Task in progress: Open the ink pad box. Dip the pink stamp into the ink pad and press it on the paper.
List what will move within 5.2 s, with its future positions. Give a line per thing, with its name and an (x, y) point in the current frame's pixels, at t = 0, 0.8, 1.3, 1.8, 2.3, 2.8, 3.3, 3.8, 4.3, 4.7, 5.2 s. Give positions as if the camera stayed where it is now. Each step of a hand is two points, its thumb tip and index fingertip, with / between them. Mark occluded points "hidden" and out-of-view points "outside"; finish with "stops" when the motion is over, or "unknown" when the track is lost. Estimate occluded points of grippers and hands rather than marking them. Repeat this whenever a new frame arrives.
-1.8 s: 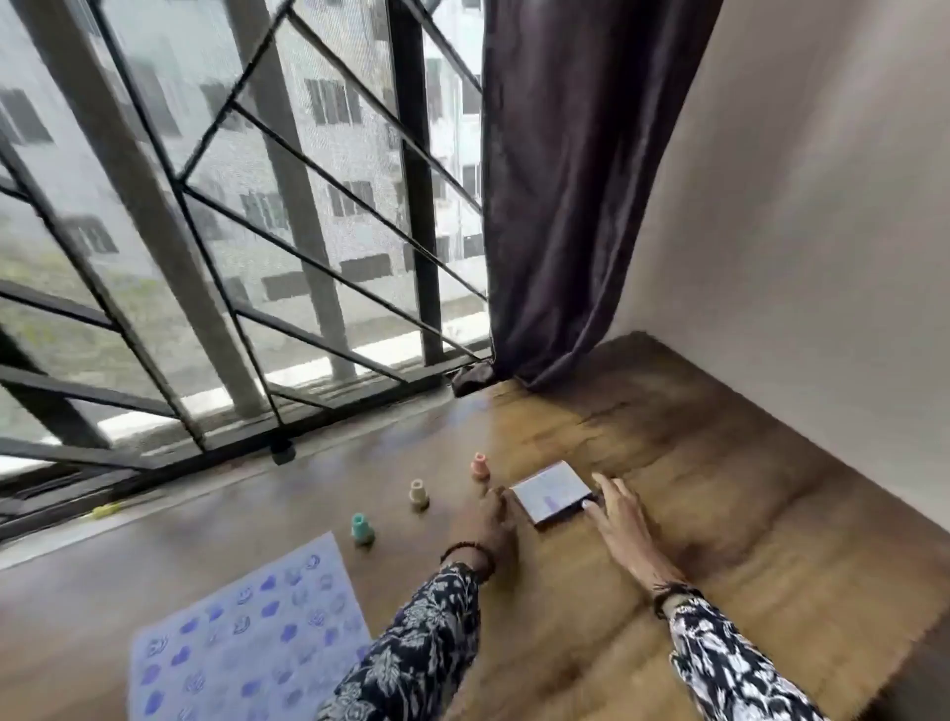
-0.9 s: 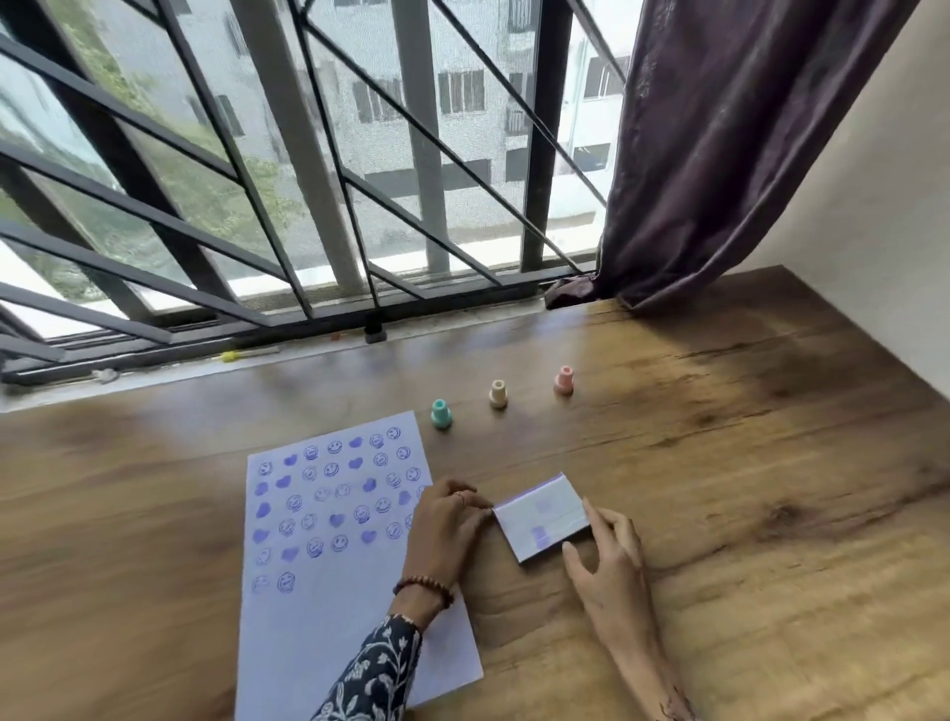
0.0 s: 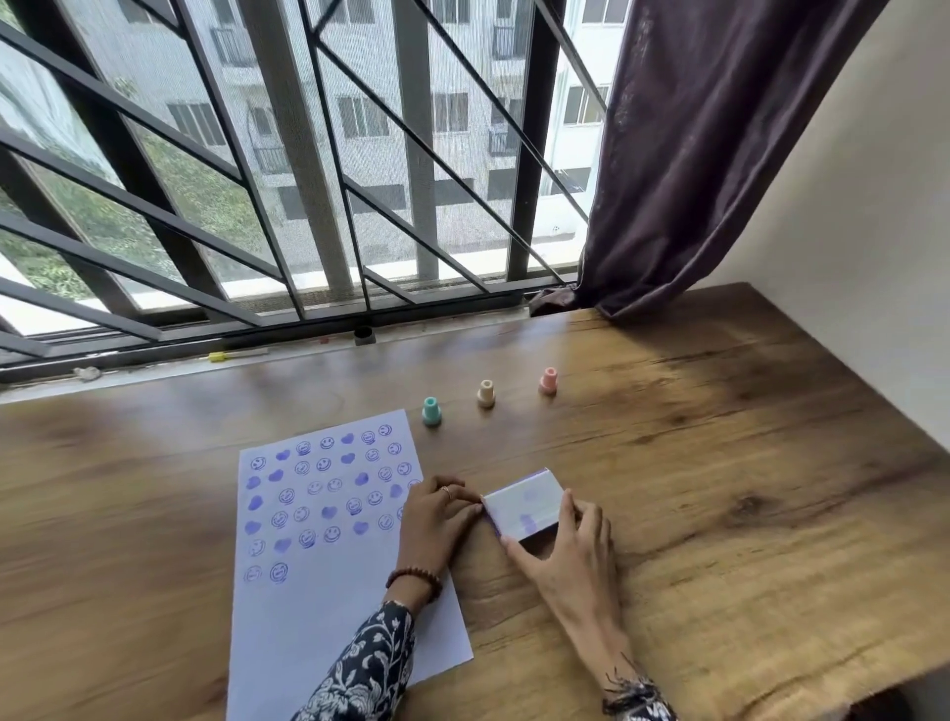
purple ink pad box with white lid: (524, 507) (551, 504) (547, 511) stops
pink stamp: (548, 381) (548, 381) (548, 381) (549, 377) (550, 404) (537, 445) (565, 468) (545, 504) (526, 521) (520, 520) (453, 520)
pink stamp cap with yellow smiley: hidden hidden hidden hidden (537, 409) (521, 447) (484, 459) stops
left hand: (478, 505)/(481, 502) (477, 504)/(480, 502) (470, 507)/(474, 509) (528, 428)/(535, 431) (531, 409)/(542, 408) (531, 450)/(528, 435) (489, 458)/(490, 439) (499, 547)/(474, 481) (503, 550)/(482, 490) (503, 549)/(482, 490) (409, 570)/(389, 495)
right hand: (506, 535)/(572, 489) (645, 476)/(629, 477) (638, 490)/(629, 482) (553, 379)/(555, 360) (560, 402)/(552, 387) (552, 435)/(536, 432) (573, 470)/(560, 469) (542, 502)/(546, 498) (527, 513)/(515, 515) (526, 507)/(519, 507) (453, 521)/(461, 532)

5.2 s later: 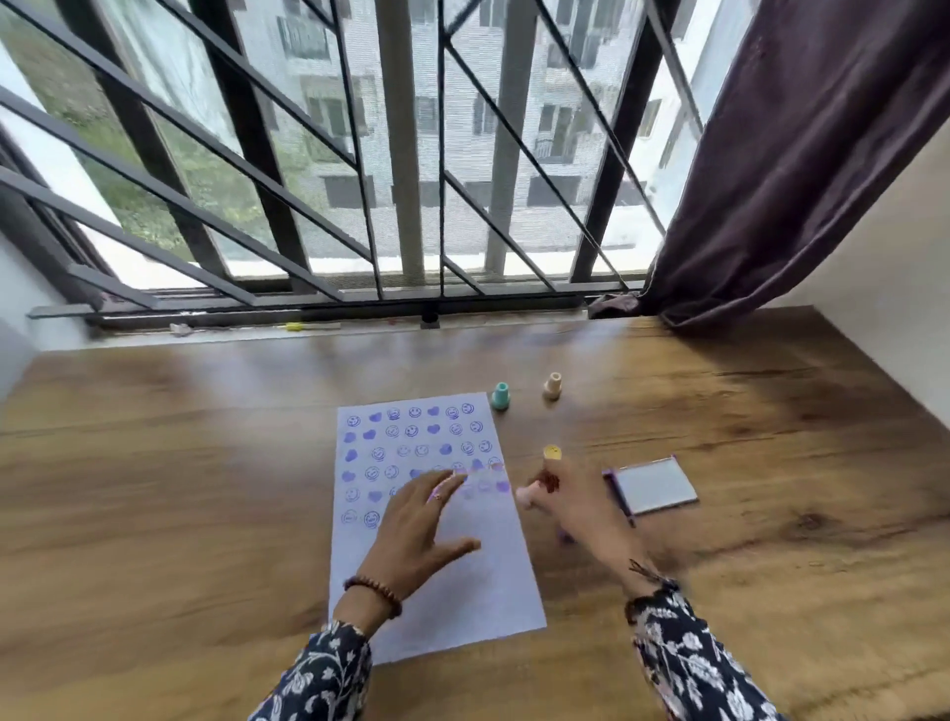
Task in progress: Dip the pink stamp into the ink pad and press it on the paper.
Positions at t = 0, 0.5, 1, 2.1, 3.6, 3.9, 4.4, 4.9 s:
pink stamp: (527, 495) (389, 515) (388, 517) (472, 477) (615, 463) (608, 443) (585, 434) (588, 423)
pink stamp cap with yellow smiley: (552, 452) (552, 452) (552, 452) (552, 452) (551, 449) (565, 439) (568, 434) (575, 425)
left hand: (480, 537)/(462, 468) (334, 566)/(322, 464) (339, 571)/(335, 476) (339, 572)/(335, 479) (559, 452)/(556, 440) (558, 438)/(570, 436) (560, 432)/(572, 431) (568, 426)/(576, 418)
right hand: (526, 496)/(535, 507) (384, 506)/(386, 502) (381, 512)/(386, 505) (459, 473)/(465, 472) (611, 460)/(605, 457) (605, 444)/(604, 436) (584, 444)/(588, 419) (589, 421)/(584, 420)

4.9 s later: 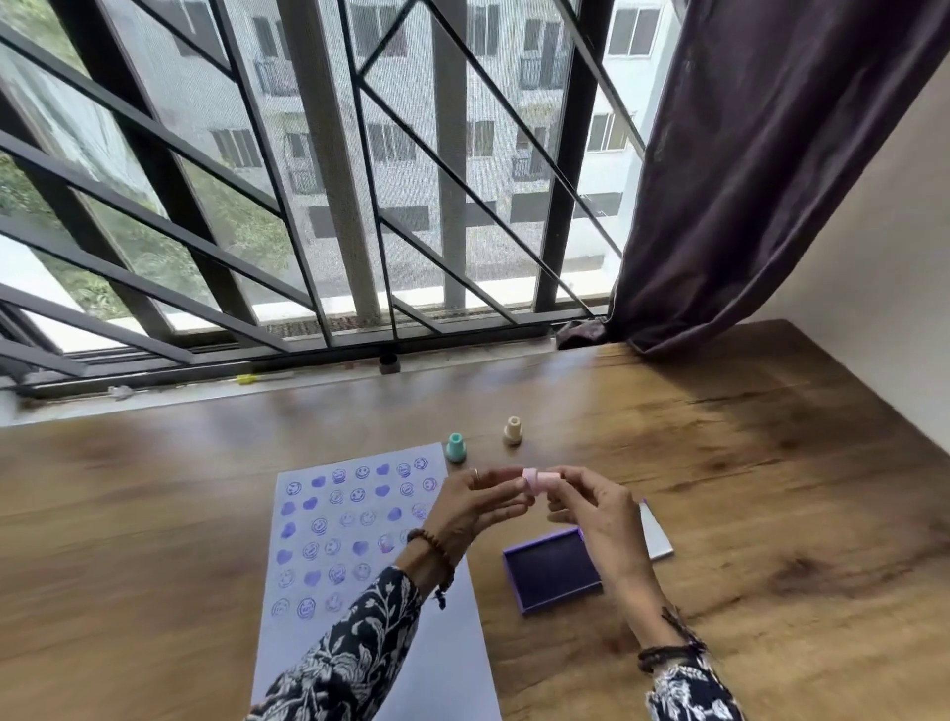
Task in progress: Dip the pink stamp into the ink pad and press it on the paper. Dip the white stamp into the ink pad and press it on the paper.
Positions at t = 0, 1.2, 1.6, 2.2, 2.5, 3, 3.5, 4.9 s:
pink stamp: (543, 480) (579, 419) stops
white stamp: (512, 430) (512, 430) (513, 429) (542, 507) (551, 526) (570, 562) (566, 564) (519, 564)
white stamp cap: hidden hidden hidden (528, 508) (537, 529) (503, 535) (497, 544) (375, 566)
left hand: (523, 483)/(531, 473) (561, 448)/(569, 441) (502, 437)/(507, 433) (524, 502)/(530, 497) (529, 520)/(538, 520) (506, 539)/(506, 530) (498, 544)/(498, 538) (359, 554)/(372, 550)
right hand: (543, 478)/(537, 478) (586, 436)/(587, 420) (524, 441)/(520, 428) (536, 518)/(538, 504) (544, 521)/(544, 534) (575, 557)/(565, 551) (571, 567)/(564, 555) (506, 565)/(508, 564)

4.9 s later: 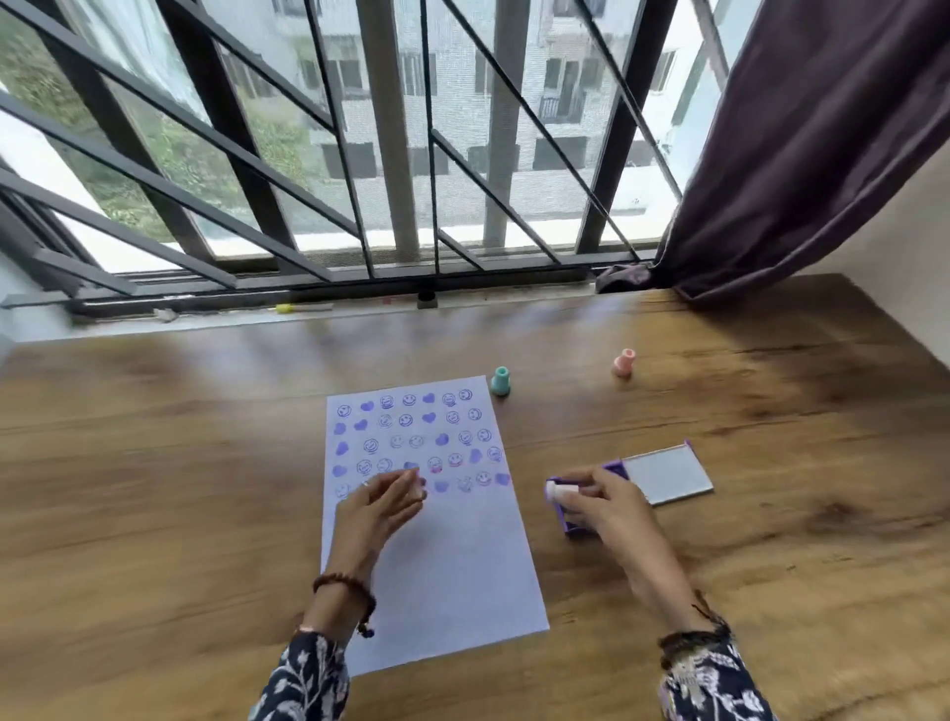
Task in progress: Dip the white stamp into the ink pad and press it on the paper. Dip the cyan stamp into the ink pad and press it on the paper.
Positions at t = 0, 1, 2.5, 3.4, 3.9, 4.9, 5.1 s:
white stamp: (561, 492) (388, 511) (460, 508) (554, 390) (552, 374) stops
cyan stamp: (500, 381) (500, 381) (500, 381) (500, 381) (500, 381) (516, 390) (533, 403)
white stamp cap: (419, 488) (307, 507) (449, 506) hidden hidden hidden hidden
left hand: (403, 476)/(416, 472) (301, 493)/(308, 495) (443, 498)/(454, 500) (552, 404)/(545, 394) (554, 386)/(550, 384) (501, 397)/(511, 387) (516, 411)/(527, 401)
right hand: (548, 492)/(549, 492) (395, 498)/(409, 493) (461, 523)/(456, 498) (560, 412)/(552, 397) (562, 394)/(562, 371) (513, 404)/(513, 381) (533, 420)/(536, 398)

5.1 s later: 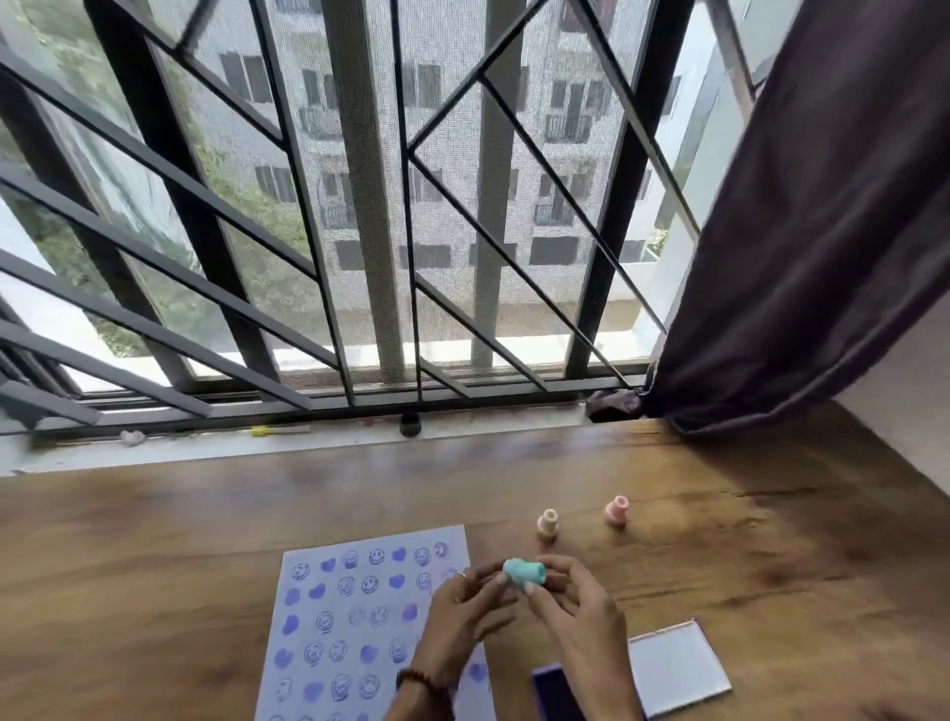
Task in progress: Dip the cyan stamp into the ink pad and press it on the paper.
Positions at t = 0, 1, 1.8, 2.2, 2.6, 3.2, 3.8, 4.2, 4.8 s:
cyan stamp: (525, 572) (598, 671) (589, 716) (582, 707) (581, 690) outside outside outside outside
cyan stamp cap: (511, 571) (537, 643) (523, 652) (523, 653) (476, 654) (295, 663) (281, 684) (278, 683) (266, 709)
left hand: (506, 581)/(519, 570) (540, 664)/(545, 639) (531, 656)/(529, 662) (530, 653)/(527, 656) (476, 649)/(476, 650) (290, 647)/(297, 641) (281, 667)/(285, 664) (279, 670)/(284, 665) (262, 691)/(269, 689)
right hand: (525, 595)/(528, 571) (604, 657)/(594, 664) (591, 715)/(578, 680) (593, 698)/(580, 680) (577, 697)/(582, 690) outside outside/(392, 702) (405, 716)/(401, 695) outside/(389, 713)

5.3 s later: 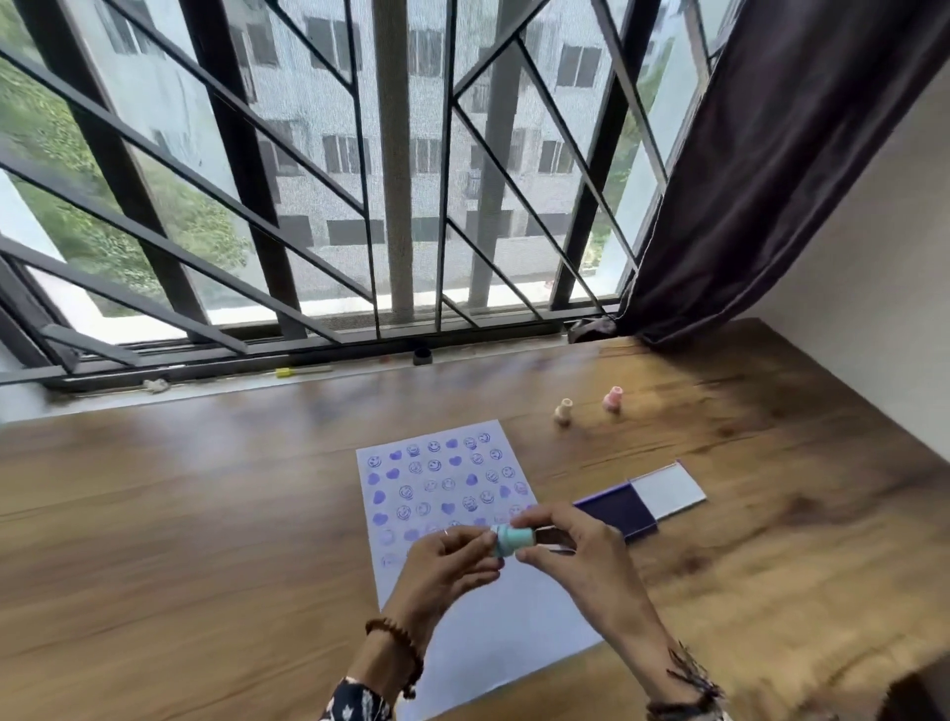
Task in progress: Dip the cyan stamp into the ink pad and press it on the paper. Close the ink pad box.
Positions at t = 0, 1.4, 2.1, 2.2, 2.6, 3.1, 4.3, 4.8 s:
cyan stamp: (515, 538) (534, 423) (525, 423) stops
left hand: (491, 537)/(502, 541) (532, 431)/(520, 420) (561, 481)/(522, 446) (583, 509)/(534, 461) (600, 546)/(559, 479) (600, 548)/(576, 494) (599, 542)/(581, 505) (601, 539)/(578, 503)
right hand: (515, 553)/(511, 525) (546, 433)/(536, 420) (625, 460)/(620, 447) (655, 477)/(647, 467) (690, 508)/(699, 488) (684, 507)/(698, 492) (619, 525)/(633, 496) (601, 529)/(635, 492)

